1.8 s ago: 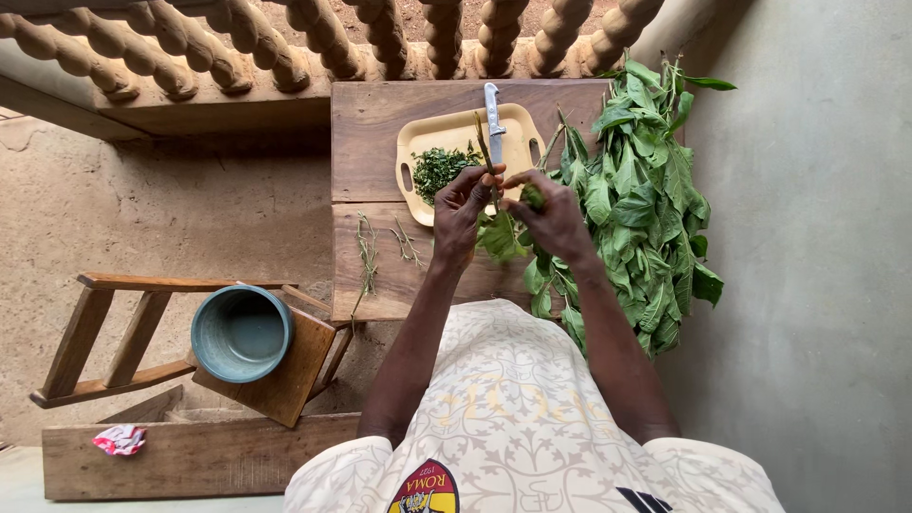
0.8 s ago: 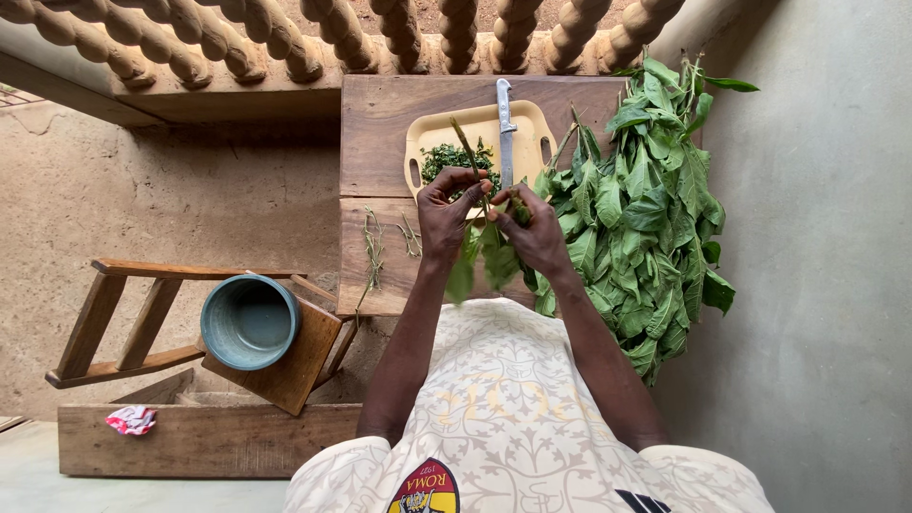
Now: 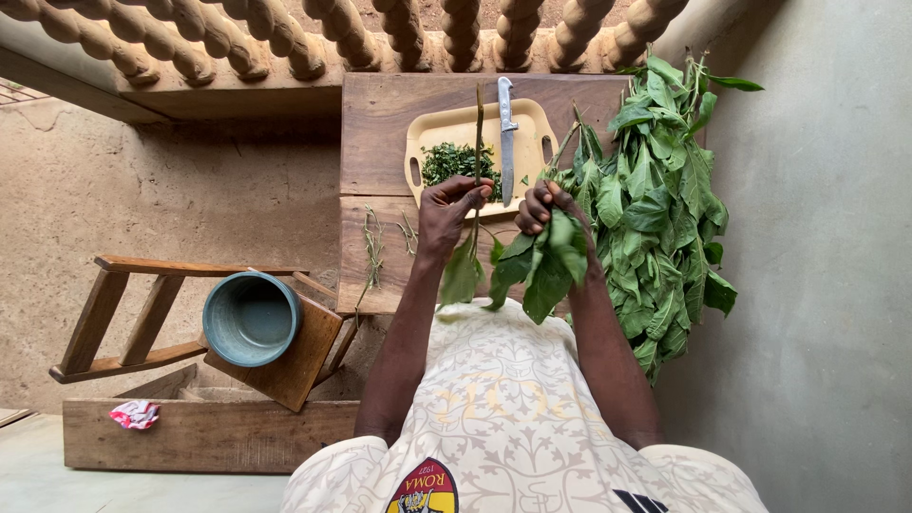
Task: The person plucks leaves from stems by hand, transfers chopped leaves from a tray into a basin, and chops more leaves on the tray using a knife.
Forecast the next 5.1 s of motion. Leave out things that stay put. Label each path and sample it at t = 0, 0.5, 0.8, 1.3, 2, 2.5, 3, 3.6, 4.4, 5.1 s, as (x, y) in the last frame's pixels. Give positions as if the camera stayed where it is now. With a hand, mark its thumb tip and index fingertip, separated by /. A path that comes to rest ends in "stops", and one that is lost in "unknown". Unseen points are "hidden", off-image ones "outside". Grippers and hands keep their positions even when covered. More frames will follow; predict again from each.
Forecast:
long green plant stem: (477, 178) (482, 186) (481, 187) (474, 175) (471, 159) (443, 153) (473, 150) (456, 141) (467, 142) (363, 162)
small bunch of plucked leaves: (550, 259) (510, 253) (517, 245) (538, 260) (506, 251) (524, 258) (504, 265) (517, 264) (502, 270) (502, 266)
left hand: (485, 189)/(488, 179) (495, 198)/(495, 185) (493, 209)/(497, 198) (480, 202)/(488, 190) (485, 206)/(492, 199) (463, 192)/(463, 178) (483, 207)/(484, 191) (463, 196)/(471, 176) (481, 207)/(488, 202) (467, 193)/(464, 183)
right hand: (552, 187)/(548, 206) (491, 216)/(492, 207) (501, 218)/(497, 209) (552, 193)/(543, 204) (492, 213)/(492, 218) (519, 196)/(511, 208) (482, 216)/(492, 210) (513, 202)/(507, 214) (491, 211)/(483, 211) (475, 226)/(479, 221)

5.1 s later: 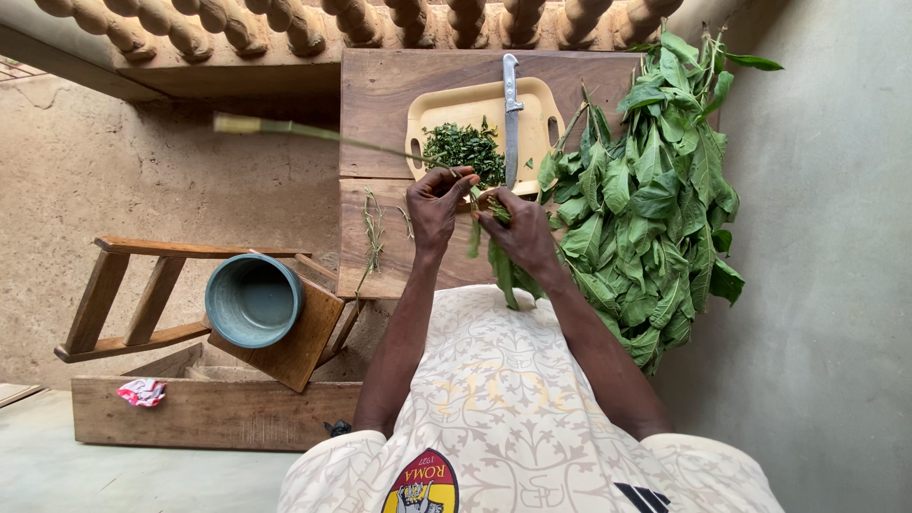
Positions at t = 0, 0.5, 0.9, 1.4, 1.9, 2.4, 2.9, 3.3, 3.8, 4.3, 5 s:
long green plant stem: (363, 145) (436, 127) (426, 149) (480, 165) (486, 117) (438, 170) (463, 140) (376, 184) (360, 190) stops
small bunch of plucked leaves: (506, 254) (517, 269) (525, 259) (513, 260) (522, 268) (507, 269) (498, 283) (524, 274) (494, 254) stops
left hand: (471, 179)/(468, 168) (477, 192)/(480, 182) (479, 195)/(484, 176) (475, 193)/(489, 176) (469, 185)/(487, 173) (451, 190)/(464, 184) (458, 208)/(471, 208) (400, 225)/(413, 223) (464, 228)/(443, 201) (514, 253)/(497, 195) (504, 243)/(486, 211)
right hand: (479, 212)/(483, 207) (508, 198)/(502, 209) (511, 196)/(505, 203) (483, 219)/(486, 216) (525, 209)/(518, 216) (485, 215)/(478, 212) (488, 234)/(483, 235) (526, 198)/(521, 213) (522, 180)/(499, 192) (494, 221)/(489, 206) (495, 229)/(488, 204)

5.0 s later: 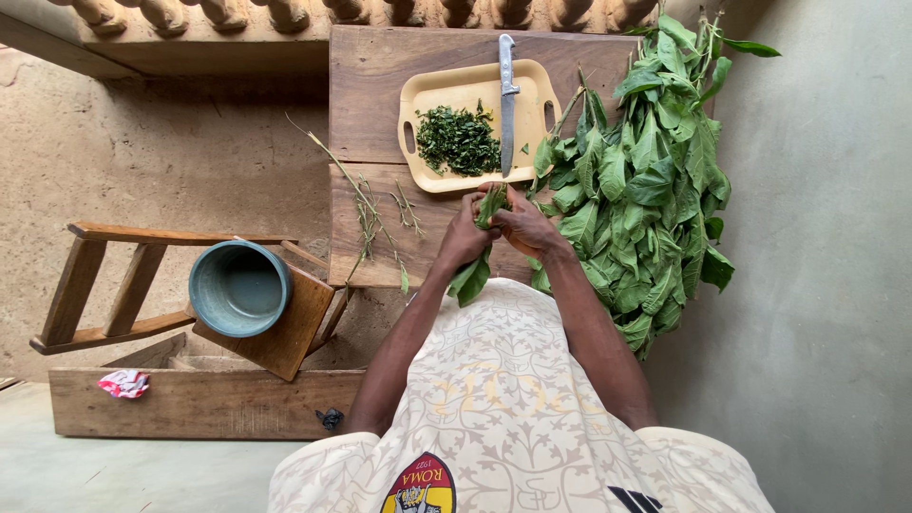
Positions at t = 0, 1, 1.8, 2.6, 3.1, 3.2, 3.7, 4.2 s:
long green plant stem: (349, 178) (349, 178) (348, 149) (363, 74) (372, 110) stops
small bunch of plucked leaves: (482, 242) (423, 229) (340, 214) (319, 80) outside (47, 36) (317, 336) outside
bundle of thin bare stems: (368, 222) (368, 222) (342, 186) (345, 77) (353, 118) stops
yellow plastic tray: (480, 125) (480, 125) (480, 125) (480, 125) (469, 133) (470, 140) (458, 185) (441, 186)
left hand: (498, 232)/(479, 200) (431, 218)/(425, 224) (371, 215)/(367, 218) (351, 106)/(348, 103) (118, 133)/(115, 106) (59, 151)/(58, 120) (274, 408)/(293, 368) outside
right hand: (489, 218)/(482, 192) (454, 170)/(444, 176) (368, 202)/(380, 197) (366, 92)/(374, 82) (538, 114)/(553, 89) (549, 132)/(554, 118) (538, 197)/(542, 188) (539, 210)/(552, 195)

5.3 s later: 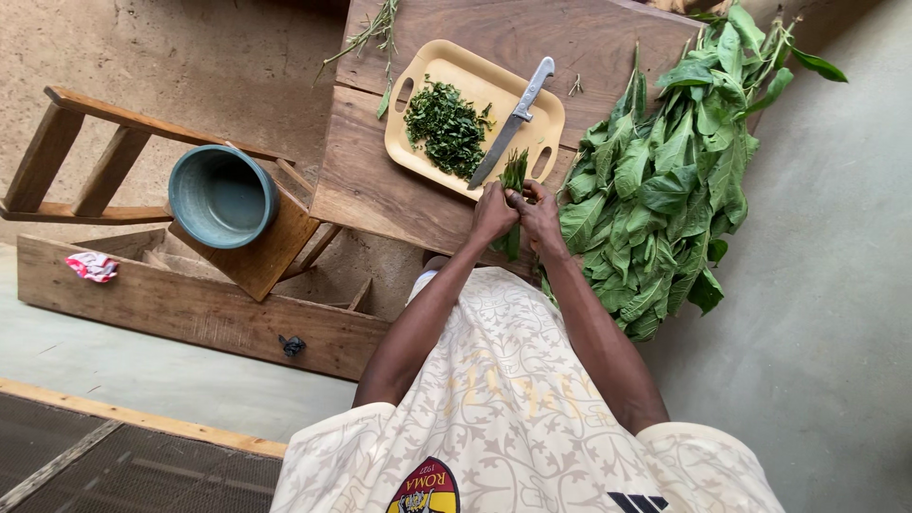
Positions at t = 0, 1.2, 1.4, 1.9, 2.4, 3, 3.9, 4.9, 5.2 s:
small bunch of plucked leaves: (512, 200) (530, 118) stops
blue-green plastic basin: (222, 197) (222, 197) (222, 197) (222, 197) (218, 154) (226, 169) (215, 181) (248, 122) (306, 114)
left hand: (519, 198)/(506, 186) (389, 195)/(392, 184) (361, 180)/(366, 175) (235, 189)/(232, 187) (199, 206)/(192, 206) (210, 210)/(201, 218) (191, 209)/(180, 214) (188, 165)/(173, 146) (228, 147)/(213, 131)
right hand: (507, 192)/(510, 184) (423, 169)/(432, 163) (358, 181)/(362, 174) (273, 142)/(272, 135) (238, 115)/(239, 102) (234, 125)/(233, 111) (232, 138)/(230, 123) (296, 81)/(299, 57) (418, 29)/(421, 25)

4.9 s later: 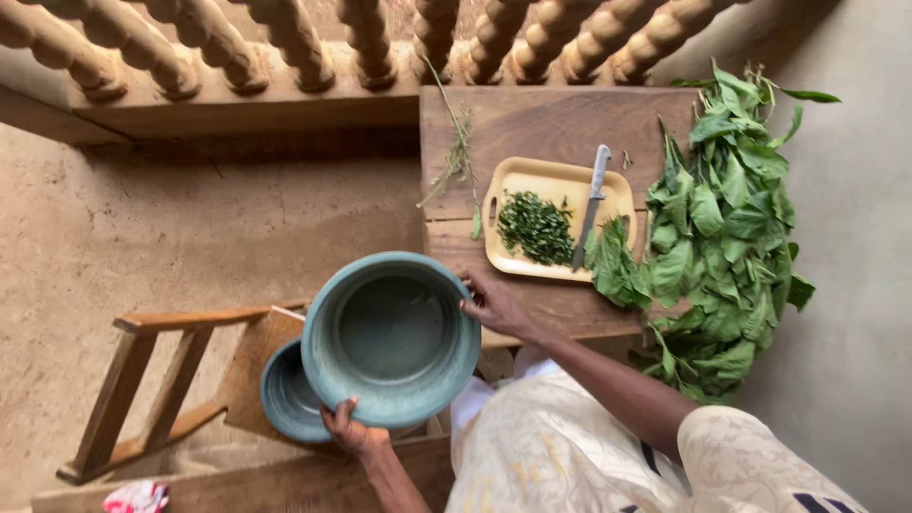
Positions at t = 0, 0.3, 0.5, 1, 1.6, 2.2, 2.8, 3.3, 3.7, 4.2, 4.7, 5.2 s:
pile of chopped green leaves: (536, 228) (536, 228) (536, 228) (564, 250) (565, 260) (534, 280) (493, 343) (492, 341) (495, 337) (504, 335) stops
blue-green plastic basin: (390, 339) (454, 320) (474, 323) (528, 334) (551, 340) (529, 344) (533, 344) (532, 341) (537, 336) (547, 331) stops
left hand: (355, 402)/(327, 383) (397, 376)/(383, 365) (414, 378)/(403, 371) (448, 372)/(441, 363) (465, 356)/(442, 324) (447, 353)/(435, 336) (449, 351)/(444, 342) (449, 349)/(442, 336) (453, 346)/(440, 324) (463, 341)/(446, 315) stops
right hand: (463, 306)/(457, 282) (551, 241)/(549, 235) (561, 218)/(565, 202) (538, 259)/(540, 243) (561, 281)/(558, 256) (530, 290)/(527, 278) (540, 252)/(538, 242) (560, 269)/(571, 253) (555, 279)/(580, 259) (566, 273)/(594, 252) (580, 258)/(595, 238) (562, 238)/(581, 211)

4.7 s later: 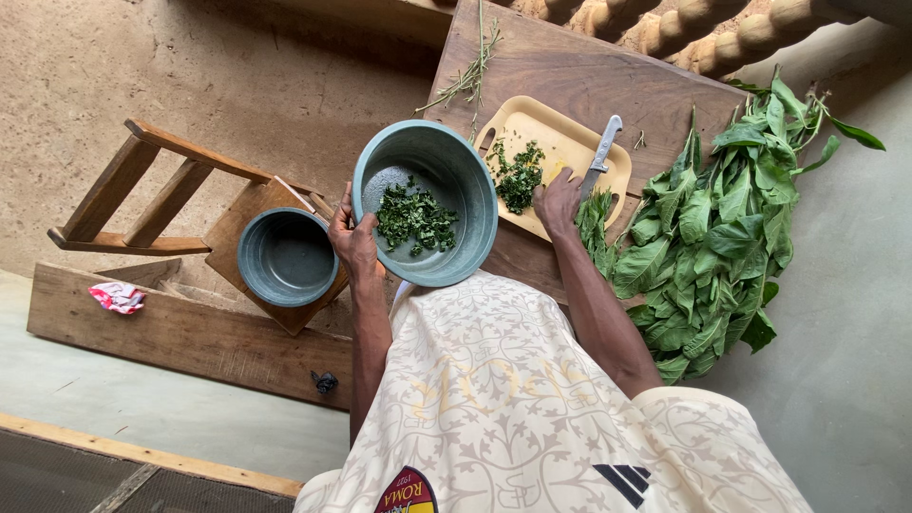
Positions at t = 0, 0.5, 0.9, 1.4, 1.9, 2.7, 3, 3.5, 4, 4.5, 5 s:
left hand: (372, 219)/(363, 191) (375, 218)/(365, 192) (376, 217)/(365, 189) (378, 214)/(372, 197) (381, 211)/(376, 207) (376, 220)/(360, 191) (375, 222)/(360, 193) (368, 223)/(358, 199) (361, 226)/(357, 216) stops
right hand: (542, 189)/(564, 173) (523, 159)/(551, 136) (489, 181)/(500, 150) (500, 197)/(507, 164) (521, 180)/(519, 168) (498, 143)/(501, 133) (493, 154)/(509, 123) (496, 189)/(500, 164) (495, 193)/(497, 180) (494, 196)/(495, 185) (505, 161)/(522, 144)

